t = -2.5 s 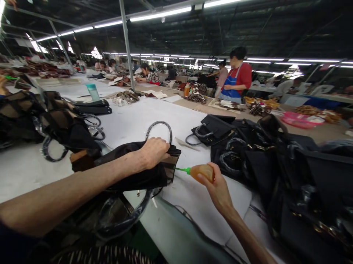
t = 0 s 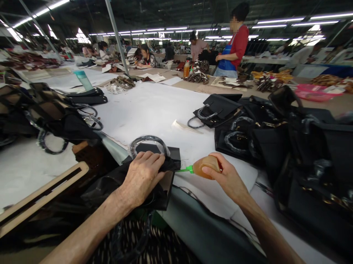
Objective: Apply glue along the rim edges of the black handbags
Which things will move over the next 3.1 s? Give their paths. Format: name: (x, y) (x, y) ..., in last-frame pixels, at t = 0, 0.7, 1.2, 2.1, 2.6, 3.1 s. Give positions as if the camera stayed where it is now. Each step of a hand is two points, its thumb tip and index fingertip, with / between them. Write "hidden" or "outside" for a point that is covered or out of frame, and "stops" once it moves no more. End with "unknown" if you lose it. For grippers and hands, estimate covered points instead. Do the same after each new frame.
glue squeeze bottle with green nozzle: (205, 167) (207, 182) (208, 189) (212, 196) (210, 203) (209, 203)
right hand: (205, 166)/(208, 159) (206, 181)/(208, 170) (207, 188)/(208, 177) (212, 192)/(213, 183) (210, 199)/(211, 189) (209, 196)/(206, 193)

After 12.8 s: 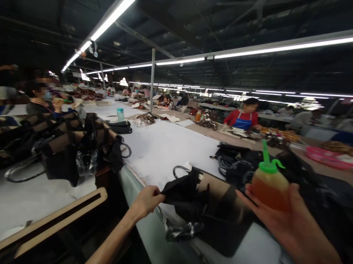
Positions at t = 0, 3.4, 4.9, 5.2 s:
glue squeeze bottle with green nozzle: (270, 188) (247, 231) (232, 228) (236, 237)
black handbag with wrapped handles: (210, 209) (140, 255) outside outside
left hand: (162, 194)/(160, 200) (162, 206)/(160, 213) (161, 226)/(161, 232) (161, 224)/(161, 231)
right hand: (286, 185)/(269, 178) (247, 232)/(250, 209) (231, 228)/(236, 207) (233, 235)/(238, 214)

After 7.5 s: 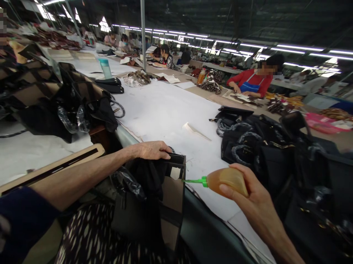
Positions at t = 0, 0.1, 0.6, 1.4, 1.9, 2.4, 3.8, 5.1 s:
glue squeeze bottle with green nozzle: (225, 182) (225, 184) (226, 198) (224, 214) (222, 218) (234, 186) (220, 181) (222, 188)
black handbag with wrapped handles: (149, 198) (149, 198) (152, 196) (152, 194) (154, 189) (164, 150) (164, 181) (161, 182)
left hand: (169, 159)/(168, 163) (169, 159)/(168, 162) (170, 159)/(169, 162) (170, 157)/(169, 160) (170, 154)/(168, 158) (182, 118)/(179, 123) (180, 166)/(187, 156) (181, 169)/(186, 159)
right hand: (222, 182)/(229, 168) (222, 184)/(229, 170) (222, 197)/(229, 183) (219, 214)/(225, 196) (218, 217)/(223, 201) (235, 184)/(239, 175) (220, 179)/(226, 171) (221, 186)/(224, 181)

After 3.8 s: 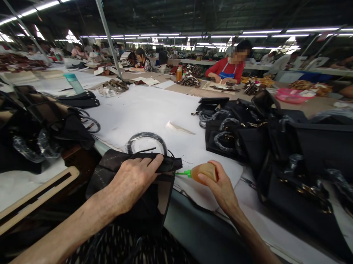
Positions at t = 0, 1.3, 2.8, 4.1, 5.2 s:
glue squeeze bottle with green nozzle: (203, 174) (205, 181) (205, 185) (206, 192) (204, 195)
right hand: (201, 172)/(208, 162) (203, 179)/(207, 173) (203, 183)/(210, 175) (203, 189)/(210, 179) (201, 191)/(208, 182)

